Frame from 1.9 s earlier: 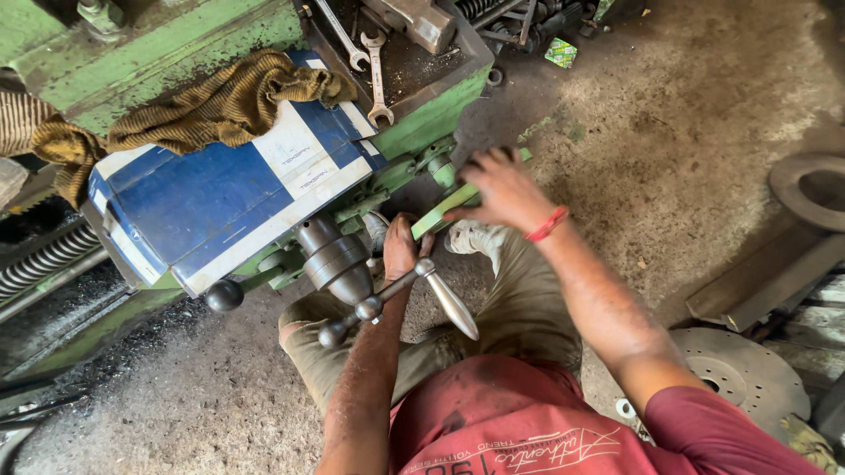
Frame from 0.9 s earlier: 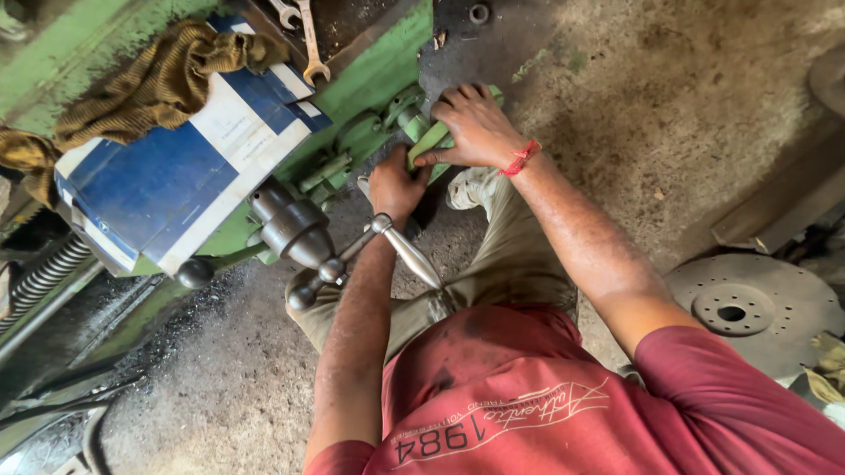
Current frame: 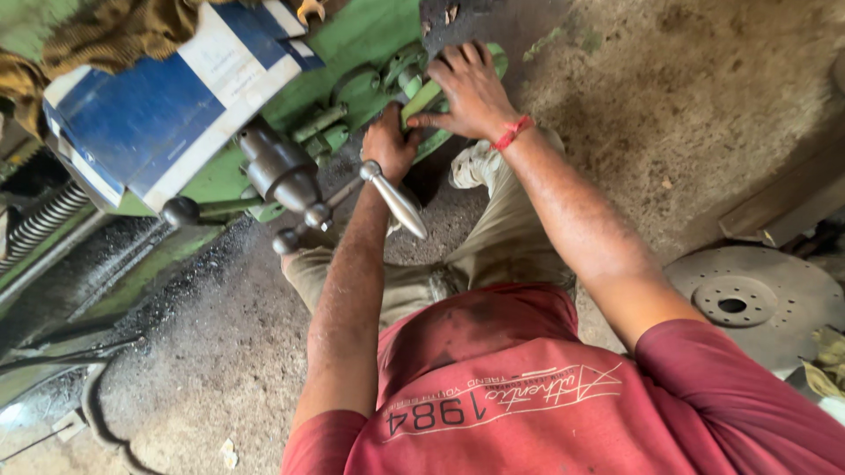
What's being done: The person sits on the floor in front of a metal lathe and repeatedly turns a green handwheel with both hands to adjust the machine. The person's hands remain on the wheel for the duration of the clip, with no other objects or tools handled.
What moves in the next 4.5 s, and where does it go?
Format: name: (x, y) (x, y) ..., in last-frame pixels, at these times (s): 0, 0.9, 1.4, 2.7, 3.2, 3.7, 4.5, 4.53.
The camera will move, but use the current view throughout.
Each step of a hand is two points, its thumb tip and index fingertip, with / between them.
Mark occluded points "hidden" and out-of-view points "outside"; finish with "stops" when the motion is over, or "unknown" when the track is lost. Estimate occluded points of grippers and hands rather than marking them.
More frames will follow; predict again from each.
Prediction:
left hand: (417, 131)/(401, 108) (413, 129)/(396, 109) (413, 134)/(396, 115) (411, 140)/(391, 118) (410, 140)/(394, 122) stops
right hand: (406, 128)/(429, 65) (403, 130)/(428, 75) (410, 133)/(432, 86) (413, 140)/(431, 91) (407, 140)/(428, 90) (404, 143)/(425, 91) stops

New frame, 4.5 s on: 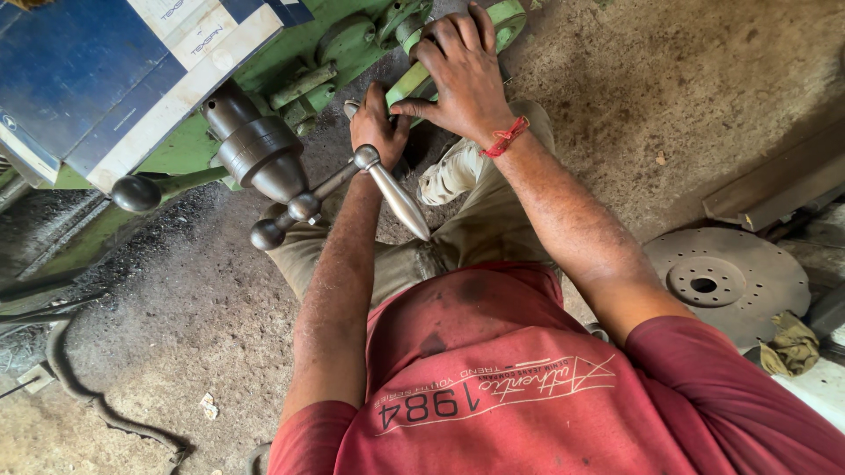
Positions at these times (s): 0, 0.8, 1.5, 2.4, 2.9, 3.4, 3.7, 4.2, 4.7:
right hand: (400, 117)/(425, 58) (398, 118)/(422, 58) (395, 120)/(414, 62) (390, 123)/(409, 65) (390, 124)/(407, 67) (388, 127)/(405, 68) (388, 129)/(405, 71) stops

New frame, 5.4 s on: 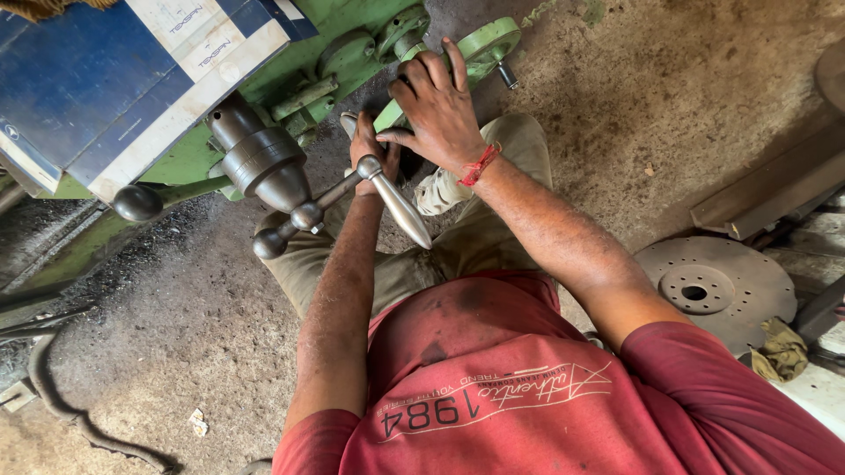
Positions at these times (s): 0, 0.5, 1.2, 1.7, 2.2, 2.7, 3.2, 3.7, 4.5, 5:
left hand: (398, 134)/(371, 104) (398, 132)/(369, 105) (396, 136)/(367, 105) (397, 136)/(367, 107) (399, 138)/(371, 114) (399, 120)/(381, 86) (398, 116)/(388, 98) (406, 121)/(386, 106) stops
right hand: (386, 143)/(400, 91) (385, 142)/(399, 91) (382, 144)/(396, 94) (381, 145)/(394, 97) (382, 146)/(393, 97) (380, 128)/(363, 75) (382, 132)/(373, 95) (426, 108)/(457, 39) (418, 111)/(451, 39) (417, 113)/(450, 42)

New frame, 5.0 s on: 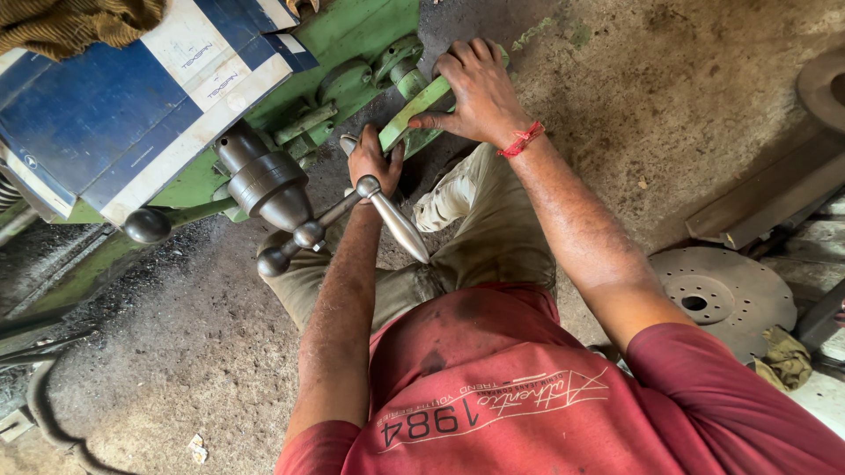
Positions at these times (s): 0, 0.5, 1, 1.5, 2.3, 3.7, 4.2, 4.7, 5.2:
right hand: (413, 134)/(442, 67) (412, 135)/(440, 70) (409, 138)/(437, 70) (407, 140)/(436, 73) (404, 144)/(434, 76) (400, 146)/(428, 79) (399, 148)/(427, 82) (396, 151)/(426, 85) (394, 152)/(422, 87)

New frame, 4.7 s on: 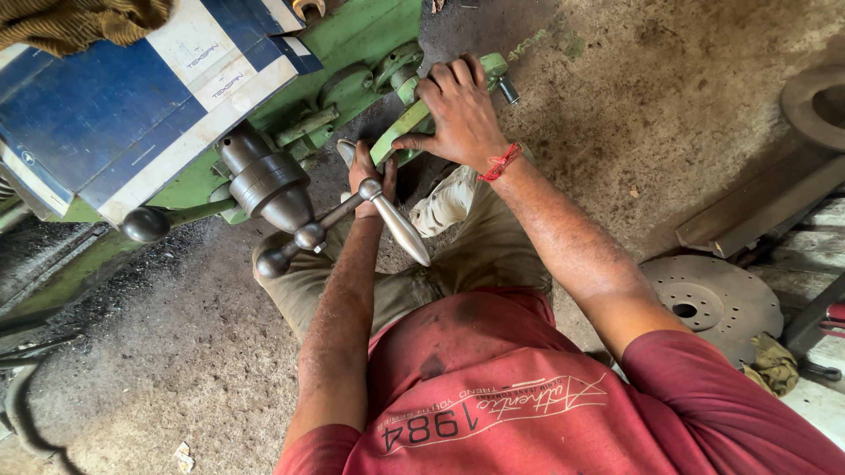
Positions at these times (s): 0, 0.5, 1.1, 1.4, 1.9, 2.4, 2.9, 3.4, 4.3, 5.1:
left hand: (394, 151)/(371, 138) (394, 152)/(372, 140) (394, 152)/(374, 142) (405, 167)/(372, 140) (404, 142)/(393, 114) (406, 143)/(388, 121) (410, 140)/(391, 123) (409, 141)/(389, 124) (410, 141)/(385, 125) (409, 140)/(382, 128)
right hand: (396, 155)/(427, 91) (393, 156)/(423, 92) (392, 157)/(422, 95) (392, 154)/(419, 95) (401, 152)/(415, 98) (398, 155)/(411, 103) (420, 137)/(446, 78) (416, 136)/(444, 76) (413, 140)/(439, 80) (409, 143)/(436, 83)

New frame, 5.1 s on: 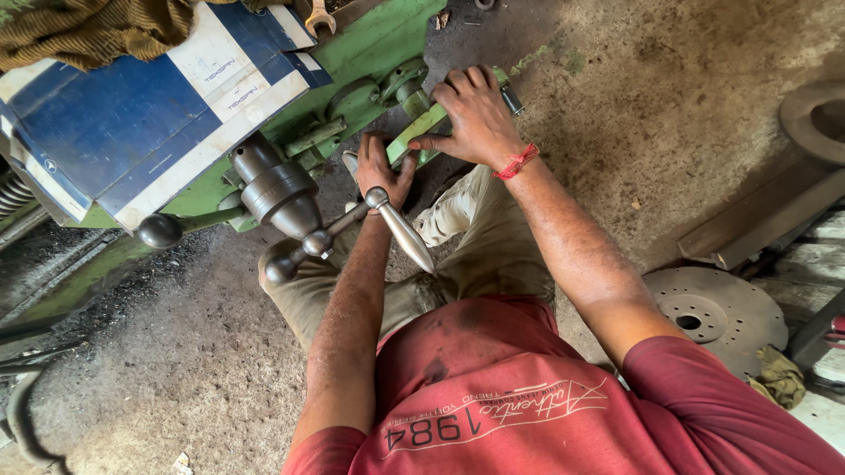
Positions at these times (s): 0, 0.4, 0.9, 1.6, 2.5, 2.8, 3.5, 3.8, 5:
left hand: (413, 151)/(387, 139) (414, 152)/(387, 141) (411, 156)/(387, 141) (411, 155)/(385, 141) (411, 156)/(383, 144) (410, 158)/(383, 146) (410, 158)/(378, 143) (409, 157)/(368, 140) (406, 159)/(367, 141)
right hand: (413, 153)/(439, 96) (411, 155)/(439, 98) (411, 157)/(437, 99) (407, 160)/(435, 101) (403, 161)/(431, 106) (402, 162)/(430, 108) (400, 165)/(427, 110) stops

